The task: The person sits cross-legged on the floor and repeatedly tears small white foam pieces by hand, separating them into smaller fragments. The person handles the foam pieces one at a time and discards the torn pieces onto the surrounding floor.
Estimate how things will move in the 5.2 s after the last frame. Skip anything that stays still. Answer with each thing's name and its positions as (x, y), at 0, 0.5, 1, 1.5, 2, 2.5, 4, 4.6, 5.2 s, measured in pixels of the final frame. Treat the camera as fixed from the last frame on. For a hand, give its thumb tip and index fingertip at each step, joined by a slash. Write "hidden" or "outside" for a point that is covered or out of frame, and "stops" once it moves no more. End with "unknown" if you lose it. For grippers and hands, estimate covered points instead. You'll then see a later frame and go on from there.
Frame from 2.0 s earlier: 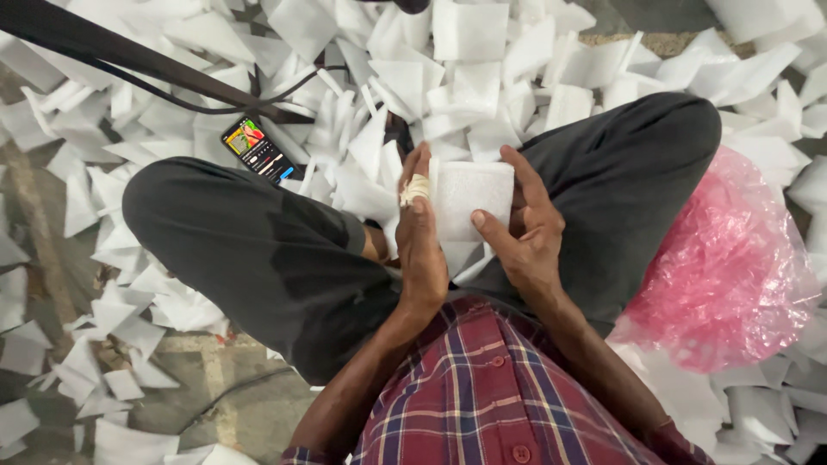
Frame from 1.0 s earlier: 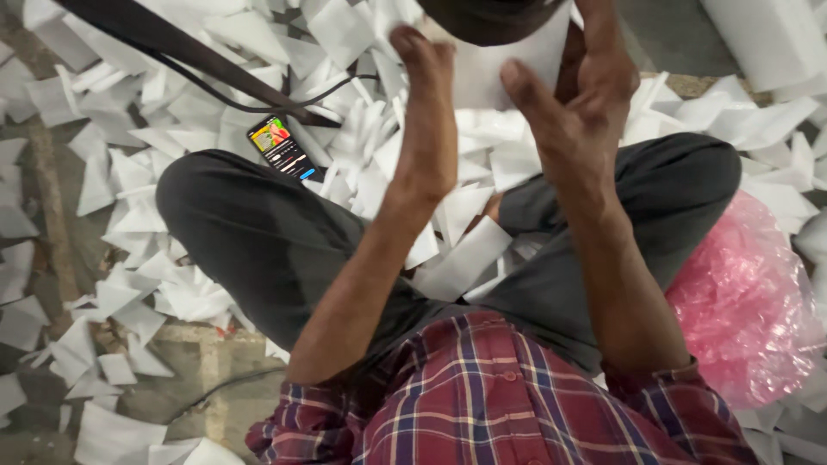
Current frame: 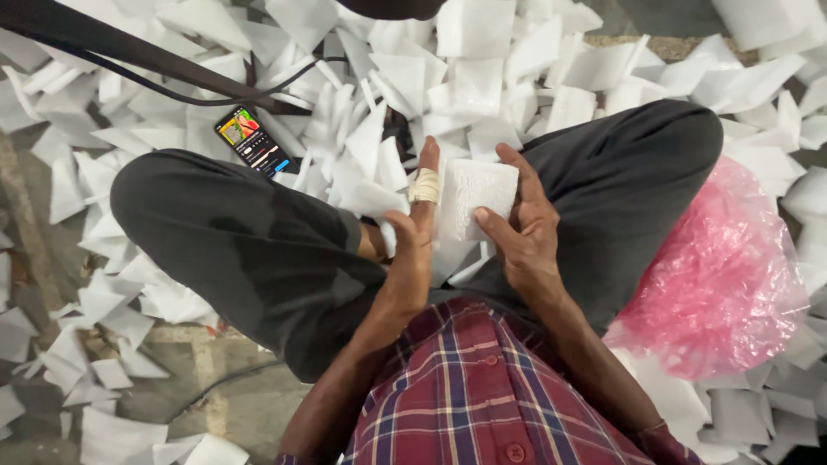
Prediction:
white foam corner piece: (476, 201) (474, 186) (466, 195) (471, 205) (478, 211) (488, 165) (466, 194) (464, 76) (444, 124)
left hand: (386, 219)/(427, 148) (382, 192)/(408, 136) (430, 216)/(412, 160) (434, 218)/(420, 160) (433, 225)/(432, 170) (339, 201)/(423, 114) (478, 231)/(424, 162) (444, 174)/(399, 109) (439, 204)/(389, 148)
right hand: (477, 210)/(503, 150) (487, 223)/(506, 170) (499, 238)/(486, 211) (492, 231)/(503, 162) (487, 199)/(485, 169) (494, 146)/(484, 113) (497, 180)/(485, 148) (494, 140)/(477, 142) (477, 178)/(485, 165)

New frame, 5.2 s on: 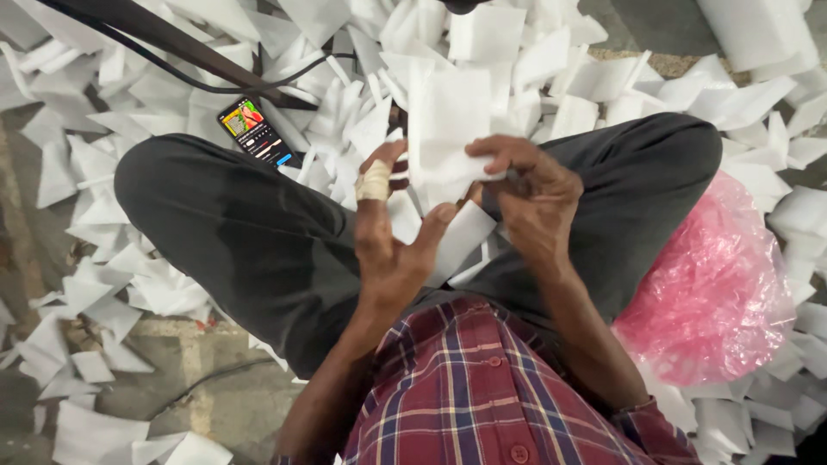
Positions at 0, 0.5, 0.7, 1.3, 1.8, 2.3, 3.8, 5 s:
white foam corner piece: (452, 129) (435, 180) (470, 151) (460, 185) hidden hidden hidden hidden
left hand: (444, 206)/(399, 149) (395, 186)/(393, 152) (425, 158)/(425, 113) (377, 112)/(400, 109) (363, 115)/(378, 109) (382, 141)/(362, 134) (454, 135)/(418, 99) (414, 90)/(394, 64)
right hand: (480, 183)/(490, 170) (472, 231)/(469, 235) (485, 215)/(490, 220) (495, 194)/(499, 171) outside (526, 42)/(557, 1) (571, 69)/(570, 31) (507, 113)/(526, 106)

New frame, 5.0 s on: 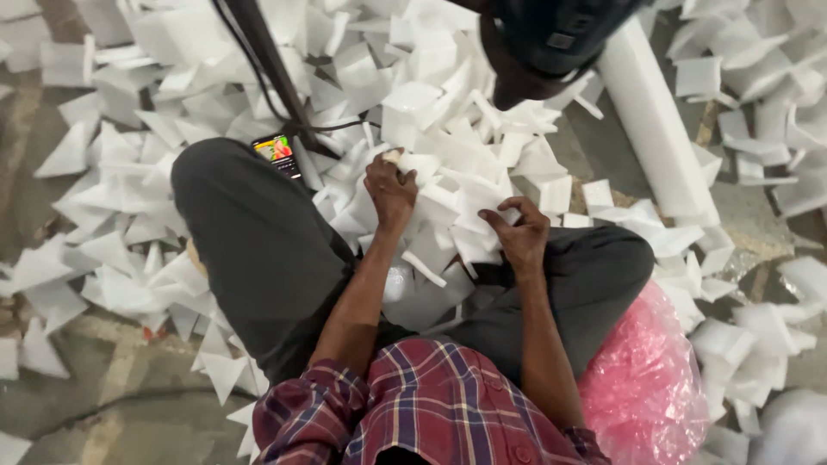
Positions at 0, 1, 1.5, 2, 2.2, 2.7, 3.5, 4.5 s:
folded white foam piece: hidden (539, 214) (509, 206) (478, 213) (476, 214) (475, 217) (472, 226) (475, 233)
left hand: (413, 177)/(402, 154) (415, 220)/(423, 206) (431, 211)/(425, 185) (449, 213)/(450, 185) (449, 216)/(450, 181) (451, 216)/(449, 179) (453, 229)/(451, 190) (402, 220)/(441, 189)
right hand: (486, 212)/(501, 210) (540, 224)/(554, 219) (516, 219)/(540, 210) (483, 223)/(508, 187) (484, 225)/(503, 192) (480, 223)/(498, 192) (473, 230)/(499, 201) (476, 235)/(498, 203)

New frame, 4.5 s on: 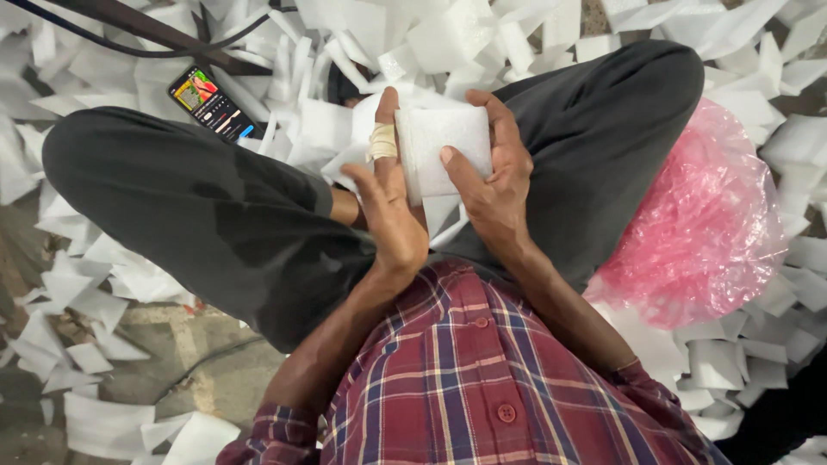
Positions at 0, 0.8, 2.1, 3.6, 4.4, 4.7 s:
folded white foam piece: (445, 151) (444, 118) (448, 119) (476, 156) (484, 173) (482, 173)
left hand: (338, 168)/(389, 101) (277, 161)/(372, 53) (394, 125)/(396, 65) (436, 177)/(413, 113) (435, 157)/(440, 108) (447, 198)/(439, 116)
right hand: (448, 152)/(470, 97) (448, 121)/(480, 55) (439, 123)/(464, 69) (517, 208)/(491, 190) (483, 174)/(505, 132) (473, 176)/(501, 130)

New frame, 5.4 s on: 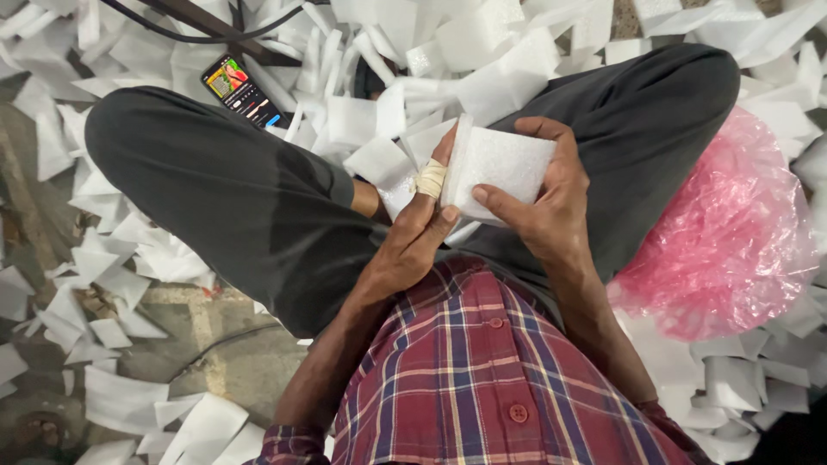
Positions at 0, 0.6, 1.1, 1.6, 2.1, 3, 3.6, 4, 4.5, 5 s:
folded white foam piece: (499, 173) (493, 170) (492, 121) outside (491, 123) (470, 171) (468, 140) (455, 126) (466, 9) outside
left hand: (457, 207)/(446, 142) (456, 201)/(448, 155) (377, 130)/(416, 65) outside (477, 156)/(448, 91) (473, 209)/(421, 130) (459, 199)/(404, 132) (457, 186)/(392, 113) outside/(405, 26) outside
right hand: (478, 190)/(521, 129) (481, 174)/(509, 127) (497, 115)/(509, 65) outside (494, 124)/(502, 90) (511, 157)/(499, 114) (499, 144)/(516, 115) (494, 132)/(509, 102) outside outside

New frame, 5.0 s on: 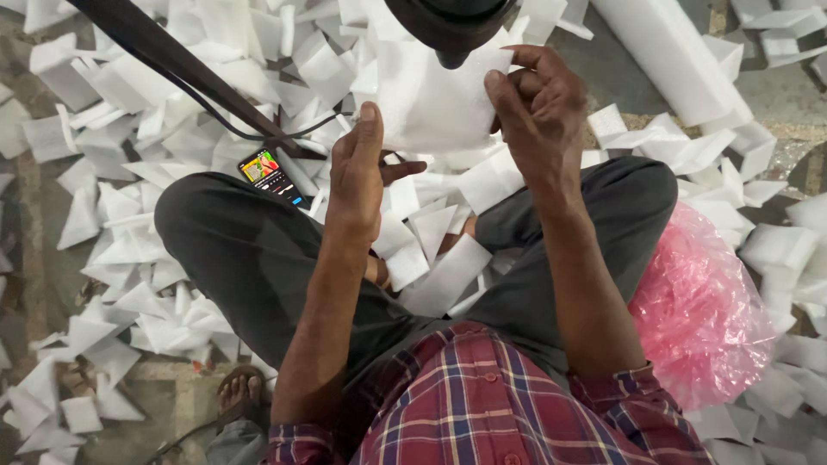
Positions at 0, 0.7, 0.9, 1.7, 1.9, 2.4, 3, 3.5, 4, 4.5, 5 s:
folded white foam piece: (439, 97) (454, 129) (463, 115) hidden hidden hidden hidden hidden hidden hidden hidden
folded white foam piece: hidden hidden hidden hidden hidden hidden (501, 190) (549, 190) (529, 220) (529, 236) (523, 225)
left hand: (367, 106)/(410, 120) (416, 162)/(411, 132) (418, 146)/(416, 117) (413, 227)/(417, 218) (409, 220)/(390, 197) (431, 235)/(407, 198) (437, 223)/(423, 205) (417, 201)/(404, 189) (434, 184)/(441, 172) (436, 197)/(434, 185) (425, 198)/(425, 181)
right hand: (493, 76)/(500, 54) (489, 160)/(506, 137) (496, 143)/(516, 119) (553, 208)/(535, 160) (494, 174)/(495, 106) (456, 179)/(467, 139) (506, 234)/(491, 212) (564, 221)/(564, 207) (537, 228)/(553, 217) (548, 219)/(541, 217) (541, 215)/(549, 214)

